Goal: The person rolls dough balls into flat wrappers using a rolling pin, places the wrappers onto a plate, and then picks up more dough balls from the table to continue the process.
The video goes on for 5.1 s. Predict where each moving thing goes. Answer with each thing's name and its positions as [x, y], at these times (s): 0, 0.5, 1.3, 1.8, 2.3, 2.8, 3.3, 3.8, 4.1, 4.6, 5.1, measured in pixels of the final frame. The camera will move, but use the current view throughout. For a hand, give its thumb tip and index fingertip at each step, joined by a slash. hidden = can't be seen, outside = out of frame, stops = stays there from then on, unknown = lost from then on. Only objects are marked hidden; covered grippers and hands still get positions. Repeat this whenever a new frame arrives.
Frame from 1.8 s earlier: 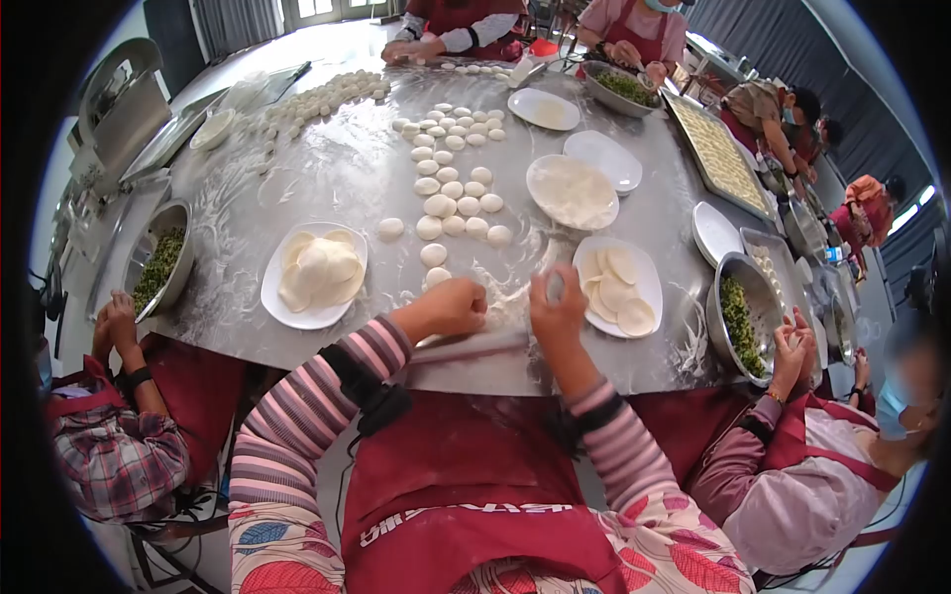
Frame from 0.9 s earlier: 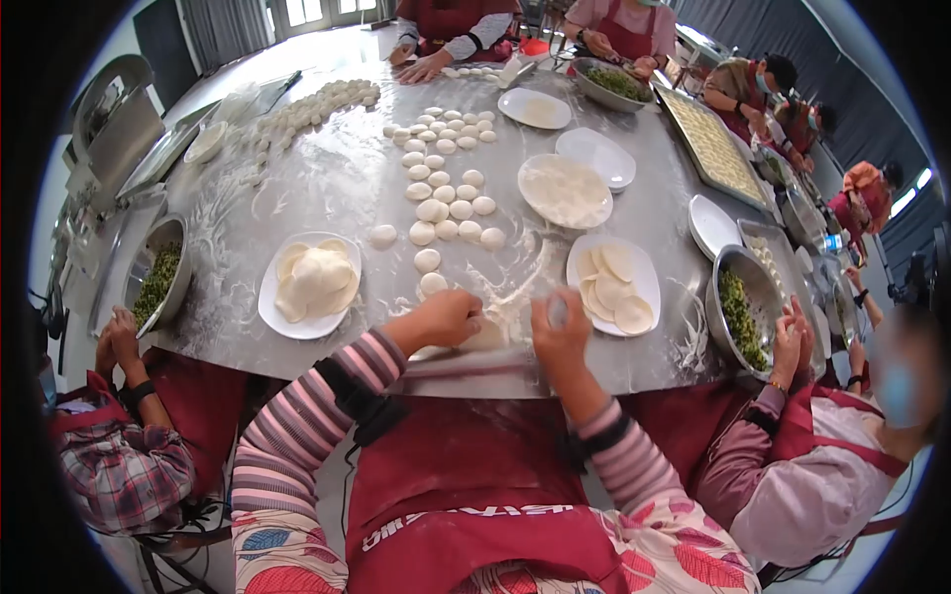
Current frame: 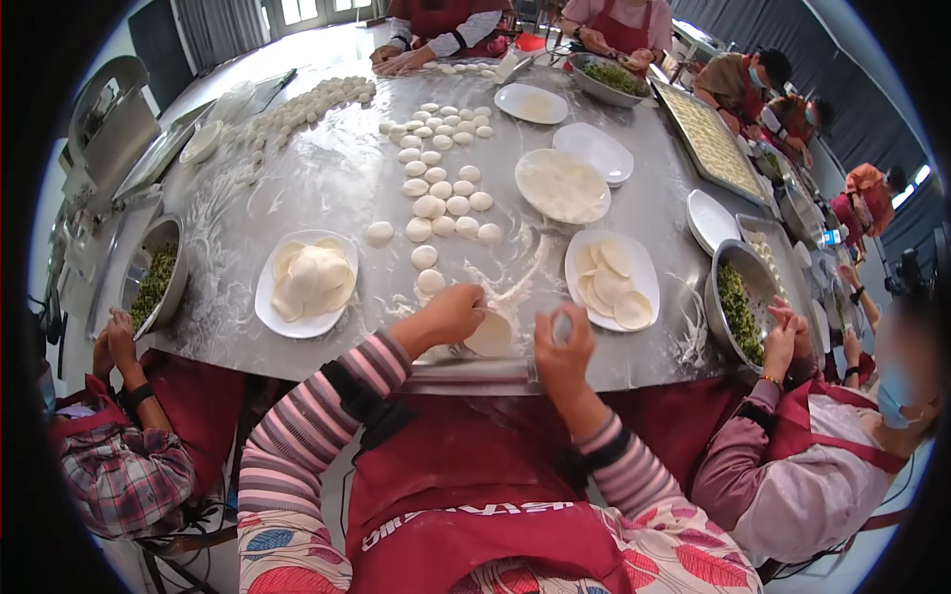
metal rolling pin with handle: [473, 373] [471, 380] [470, 383] [460, 384] [481, 350] [475, 370] [473, 345] [471, 348] [477, 347] [479, 340] [476, 351]
white dough piece: [429, 281] [429, 281] [429, 281] [459, 300] [490, 321] [483, 332] [499, 309] stops
left hand: [483, 317]/[478, 313] [472, 315]/[470, 314] [458, 241]/[441, 236] [455, 313]/[441, 287] [475, 325]/[473, 321] [466, 325]/[468, 323] [477, 317]/[479, 311] [479, 317]/[479, 314] [479, 320]/[478, 318] [482, 319]/[481, 317] [475, 316]/[476, 314]
right hand: [542, 314]/[557, 307] [542, 324]/[560, 317] [544, 334]/[562, 330] [547, 330]/[558, 328] [536, 288]/[544, 284] [541, 313]/[552, 308] [526, 270]/[536, 265] [525, 267]/[533, 261] [530, 274]/[541, 268] [526, 261]/[535, 256] [536, 281]/[546, 277]

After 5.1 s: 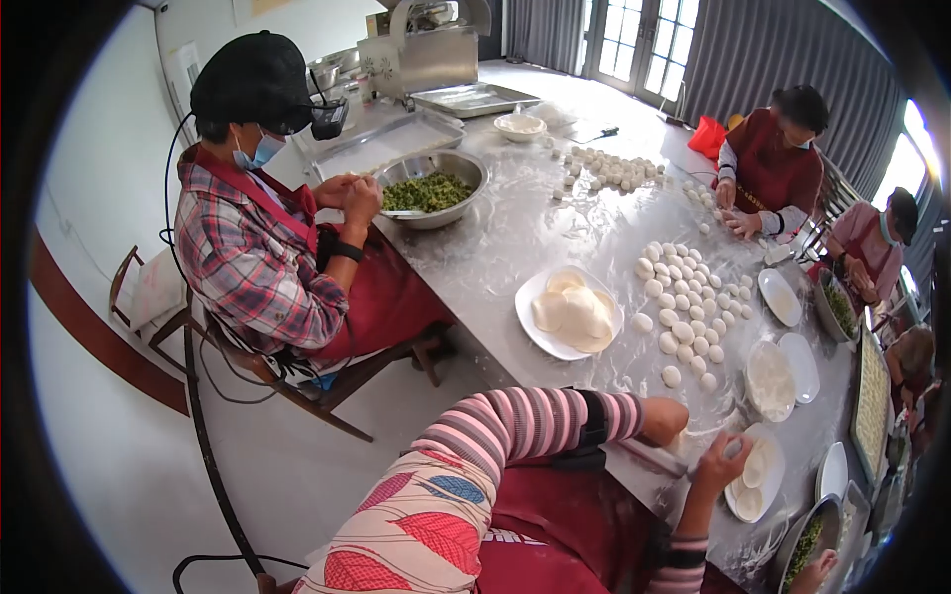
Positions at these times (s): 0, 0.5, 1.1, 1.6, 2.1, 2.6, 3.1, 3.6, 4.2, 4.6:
metal rolling pin with handle: [651, 456] [644, 463] [647, 453] [648, 447] [646, 473] [640, 473] [641, 467] [652, 457] [643, 461] [652, 450]
white dough piece: [676, 443] [655, 445] [659, 447] [663, 442] [716, 446] [761, 477] stops
white dough piece: [670, 376] [670, 376] [670, 376] [670, 376] [670, 376] [672, 388] [662, 449] [676, 445] [670, 449] [679, 441]
left hand: [667, 432]/[666, 431] [668, 432]/[665, 427] [665, 436]/[664, 431] [667, 433]/[662, 429] [726, 455]/[719, 447] [678, 384]/[676, 373] [666, 434]/[666, 433] stops
right hand: [725, 437]/[733, 439] [718, 458]/[729, 460] [722, 446]/[734, 448] [726, 432]/[737, 434] [707, 476]/[721, 482] [707, 477]/[722, 481] [721, 453]/[732, 456] [725, 438]/[733, 442] [718, 447]/[728, 449] [724, 433]/[736, 434]

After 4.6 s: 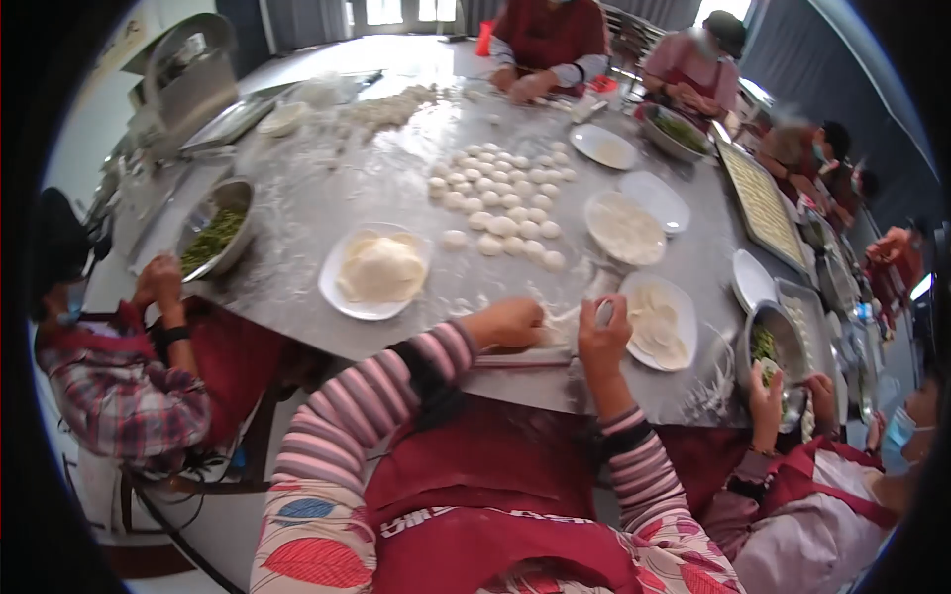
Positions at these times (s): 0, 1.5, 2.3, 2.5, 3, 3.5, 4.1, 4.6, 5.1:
metal rolling pin with handle: [520, 358] [513, 354] [513, 366] [514, 344] [523, 380] [509, 360] stops
white plate piled with wrappers: [376, 270] [376, 270] [376, 270] [376, 270] [376, 270] [376, 270] [376, 268] [377, 261] [372, 220]
white dough piece: [550, 333] [544, 331] [532, 338] [542, 321] [591, 292] hidden hidden hidden hidden
left hand: [536, 335]/[529, 333] [533, 329]/[534, 325] [524, 321]/[521, 322] [528, 321]/[519, 317] [606, 284]/[600, 283] [348, 333]/[347, 331] [351, 303]/[354, 305] [353, 291]/[354, 280] [349, 249]/[350, 238]
right hand: [588, 305]/[601, 300] [588, 292]/[602, 288] [592, 312]/[607, 309] [581, 285]/[594, 278] [594, 342]/[612, 342] [612, 292]/[626, 293] [672, 227]/[673, 237] [665, 221]/[670, 230] [668, 214]/[672, 221]

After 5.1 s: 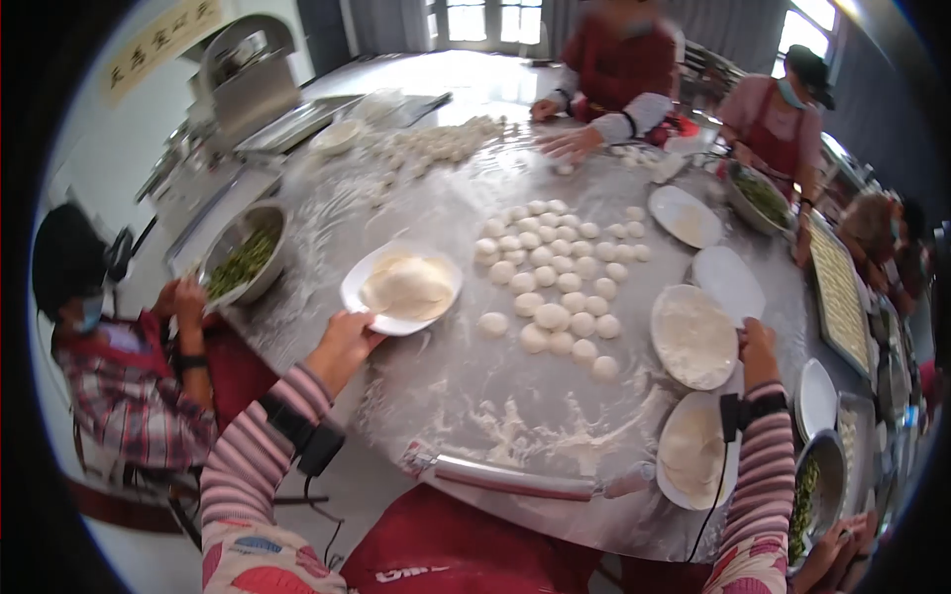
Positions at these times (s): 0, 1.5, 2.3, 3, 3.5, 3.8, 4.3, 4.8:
white plate piled with wrappers: [403, 287] [341, 316] [767, 430] [791, 385] [817, 412] stops
white dough piece: [492, 324] [492, 324] [492, 324] [492, 324] [492, 324] [492, 324] [511, 357] [540, 465]
left hand: [371, 317]/[377, 302] [295, 349]/[307, 321] [712, 426]/[716, 408] [744, 416]/[736, 408] [477, 505]/[483, 501] [461, 361]/[458, 355] [511, 363]/[502, 346] [541, 463]/[540, 454]
right hand: [744, 314]/[747, 323] [429, 425]/[425, 436] [779, 471]/[763, 459] [774, 423]/[782, 404] [791, 397]/[792, 390] [636, 469]/[642, 453] [609, 498]/[616, 505] [620, 473]/[625, 481]

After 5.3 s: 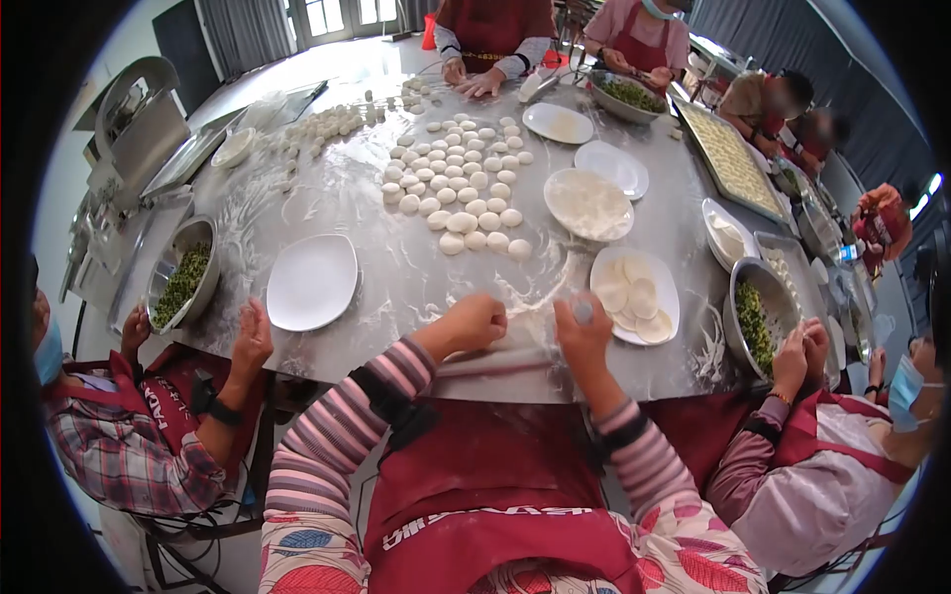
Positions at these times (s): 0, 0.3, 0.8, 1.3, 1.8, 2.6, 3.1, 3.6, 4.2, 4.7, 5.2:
metal rolling pin with handle: [495, 361] [495, 354] [491, 380] [493, 354] [494, 343] [491, 344] [507, 365] [478, 381] [473, 389] [483, 389] [491, 354]
white dough piece: [502, 340] [514, 331] [511, 340] [517, 331] [526, 320] [527, 318] [499, 346] [329, 297] [329, 297] [329, 297] hidden
white dough piece: [520, 248] [520, 248] [520, 248] [520, 248] [520, 248] [520, 248] [520, 248] [520, 248] [520, 248] [507, 243] [499, 326]
left hand: [499, 329]/[495, 327] [501, 330]/[500, 326] [500, 334]/[496, 334] [509, 328]/[503, 326] [512, 322]/[507, 319] [505, 318]/[507, 314] [501, 336]/[496, 332] [332, 227]/[317, 216] [421, 255]/[413, 237] [507, 266]/[510, 252] [493, 331]/[488, 325]
right hand: [555, 309]/[567, 310] [556, 295]/[570, 294] [561, 324]/[574, 322] [555, 287]/[568, 285] [548, 274]/[562, 270] [547, 275]/[563, 274] [564, 328]/[567, 324] [566, 347]/[579, 351] [564, 350]/[578, 351] [563, 350]/[578, 354] [553, 297]/[567, 302]

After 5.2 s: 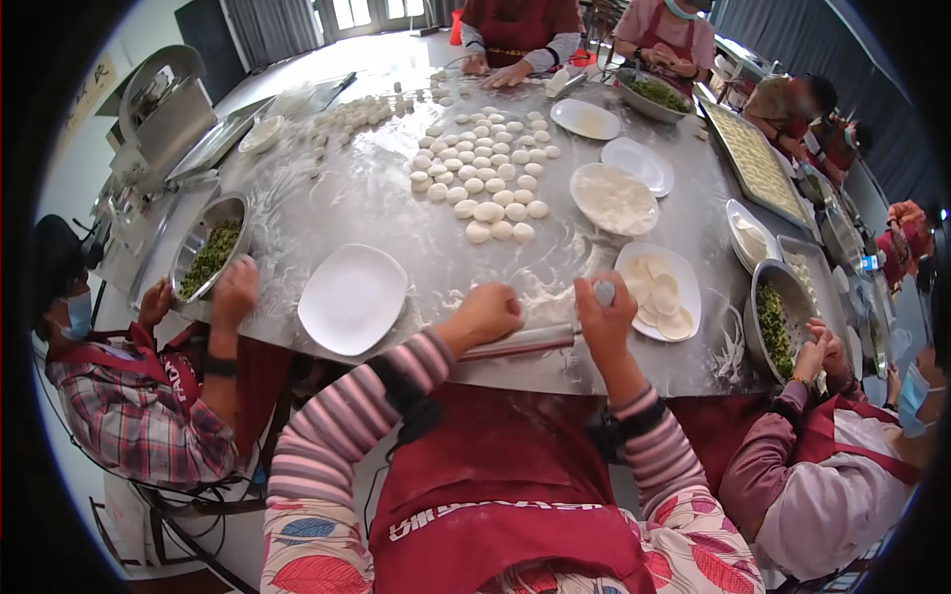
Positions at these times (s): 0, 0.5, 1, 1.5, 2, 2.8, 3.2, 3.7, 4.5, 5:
metal rolling pin with handle: [513, 343] [516, 337] [507, 361] [510, 354] [516, 328] [522, 326] [521, 328] [516, 335] [492, 368] [506, 371]
white squarish plate: [354, 298] [354, 298] [354, 298] [354, 298] [354, 298] [354, 298] [354, 298] [354, 298] [341, 278] [348, 269]
white dough piece: [522, 315] [536, 316] [526, 329] [529, 330] [543, 306] [546, 302] [547, 306] [546, 308] [340, 274] [340, 274]
left hand: [515, 319]/[511, 312] [528, 317]/[523, 314] [515, 315]/[513, 313] [522, 324]/[519, 321] [533, 305]/[530, 305] [536, 309]/[532, 304] [535, 308]/[534, 304] [529, 309]/[526, 306] [378, 323]/[368, 308] [480, 234]/[468, 225]
right hand: [576, 286]/[590, 291] [576, 274]/[591, 275] [582, 310]/[596, 311] [577, 299]/[590, 300] [571, 263]/[585, 260] [575, 267]/[590, 267] [572, 263]/[588, 261] [575, 269]/[588, 268] [590, 333]/[601, 339] [588, 335]/[601, 340]

